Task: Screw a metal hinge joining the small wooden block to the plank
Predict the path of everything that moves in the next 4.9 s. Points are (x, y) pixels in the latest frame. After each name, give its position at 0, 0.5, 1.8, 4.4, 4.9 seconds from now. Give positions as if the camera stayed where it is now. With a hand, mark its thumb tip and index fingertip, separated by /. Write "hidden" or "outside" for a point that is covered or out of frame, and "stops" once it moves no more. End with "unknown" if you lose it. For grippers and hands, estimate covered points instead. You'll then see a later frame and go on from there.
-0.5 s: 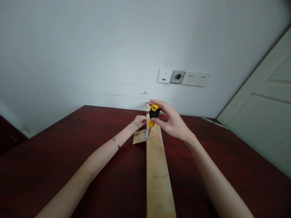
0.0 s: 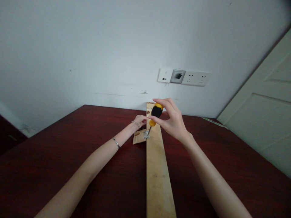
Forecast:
yellow and black screwdriver: (154, 120) (178, 110) (169, 133) stops
right hand: (151, 117)/(152, 101) (179, 99)/(185, 93) (164, 125)/(167, 124) (152, 162)/(163, 146) (153, 162)/(159, 152)

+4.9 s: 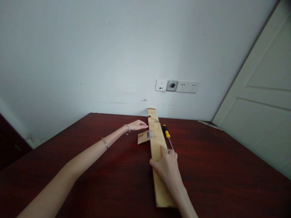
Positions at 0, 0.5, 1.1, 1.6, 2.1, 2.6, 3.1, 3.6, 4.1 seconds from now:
long wooden plank: (157, 146) (157, 146) (157, 147) (155, 149) (155, 149) (156, 148) (160, 146) (167, 143) (219, 147)
small hinged wooden block: (143, 137) (144, 136) (144, 131) (150, 134) (151, 133) (145, 129) (143, 132) (149, 130) (191, 136)
left hand: (146, 126)/(145, 125) (139, 145)/(141, 136) (142, 133)/(146, 123) (158, 141)/(164, 126) (160, 141)/(164, 129) (143, 132)/(148, 120) (138, 140)/(143, 127) (143, 136)/(145, 123) unknown
right hand: (155, 159)/(160, 150) (155, 159)/(160, 150) (154, 159)/(162, 147) (153, 162)/(157, 156) (154, 162)/(158, 156) (155, 161)/(159, 155) (157, 157)/(164, 154) (165, 155)/(172, 151) (224, 164)/(230, 158)

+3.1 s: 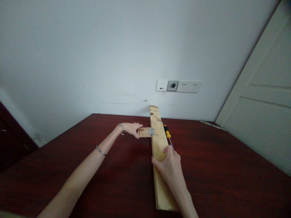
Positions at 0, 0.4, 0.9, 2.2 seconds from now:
long wooden plank: (160, 145) (166, 142) (221, 148) (234, 158)
small hinged wooden block: (144, 132) (149, 130) (193, 137) (206, 145)
left hand: (138, 140)/(143, 127) (143, 136)/(146, 123) unknown
right hand: (157, 157)/(163, 154) (164, 155)/(172, 151) (226, 165)/(233, 159) (242, 173)/(250, 169)

